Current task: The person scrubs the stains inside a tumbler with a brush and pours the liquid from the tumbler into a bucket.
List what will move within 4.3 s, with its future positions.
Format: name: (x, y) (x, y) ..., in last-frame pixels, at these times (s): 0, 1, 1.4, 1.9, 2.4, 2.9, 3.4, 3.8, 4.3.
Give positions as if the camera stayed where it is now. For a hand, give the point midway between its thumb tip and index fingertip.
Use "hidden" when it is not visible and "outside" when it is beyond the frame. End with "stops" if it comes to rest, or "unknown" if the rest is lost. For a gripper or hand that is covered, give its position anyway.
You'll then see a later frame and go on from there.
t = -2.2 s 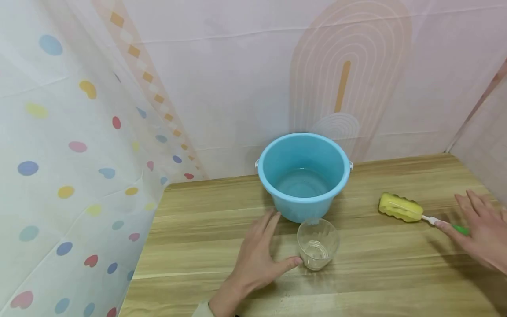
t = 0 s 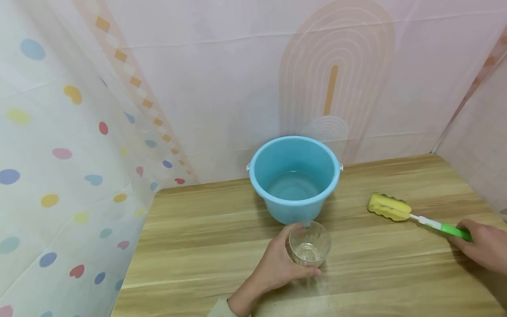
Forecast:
yellow sponge brush with green and white handle: (419, 219) (421, 216) (424, 212) (425, 206) (423, 199) (407, 204) (389, 210) (378, 216) (366, 220)
right hand: (442, 232) (442, 235) (444, 229) (450, 224) (446, 218) (434, 215) (416, 214) (407, 215) (396, 213)

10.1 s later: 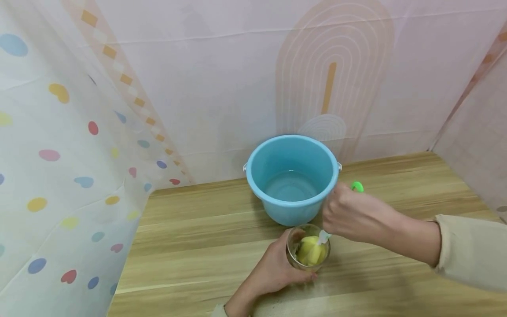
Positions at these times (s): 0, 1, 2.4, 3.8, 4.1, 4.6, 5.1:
yellow sponge brush with green and white handle: (324, 235) (313, 240) (320, 239) (326, 228) (327, 231) (320, 235) (318, 227)
right hand: (336, 207) (322, 213) (335, 210) (342, 193) (345, 195) (338, 199) (334, 191)

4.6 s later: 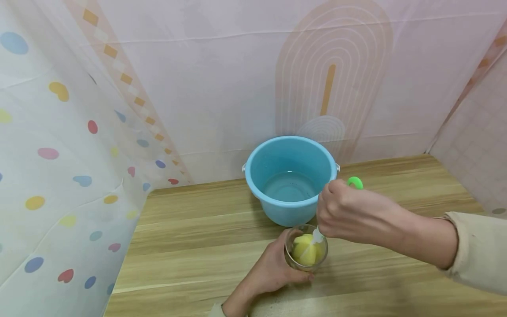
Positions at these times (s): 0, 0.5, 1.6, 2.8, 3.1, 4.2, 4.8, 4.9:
yellow sponge brush with green and white handle: (318, 235) (316, 228) (328, 230) (321, 213) (326, 213) (325, 226) (322, 214) (324, 211)
right hand: (336, 200) (332, 192) (350, 193) (347, 176) (354, 176) (355, 189) (354, 172) (356, 170)

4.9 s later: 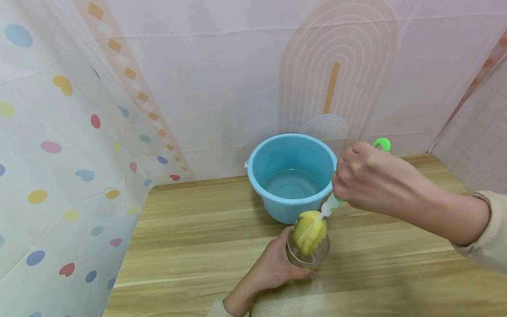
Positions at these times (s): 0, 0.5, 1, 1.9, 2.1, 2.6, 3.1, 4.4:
yellow sponge brush with green and white handle: (327, 209) (340, 207) (343, 215) (327, 210) (330, 206) (345, 205) (345, 215) (333, 206)
right hand: (360, 168) (372, 170) (376, 175) (361, 171) (363, 171) (377, 166) (376, 172) (366, 169)

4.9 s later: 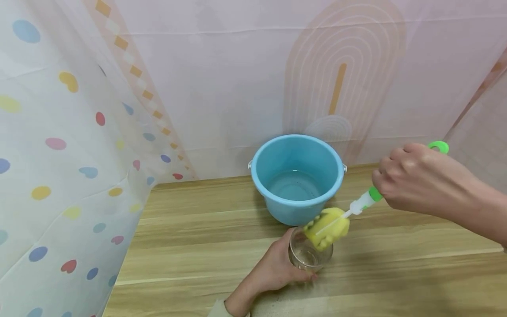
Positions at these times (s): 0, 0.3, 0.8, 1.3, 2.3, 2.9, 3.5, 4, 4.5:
yellow sponge brush with green and white handle: (356, 207) (364, 207) (374, 209) (382, 208) (403, 218) (415, 215) (414, 214) (410, 215) (409, 216)
right hand: (393, 175) (403, 178) (414, 188) (418, 192) (434, 217) (439, 221) (433, 225) (428, 228) (427, 230)

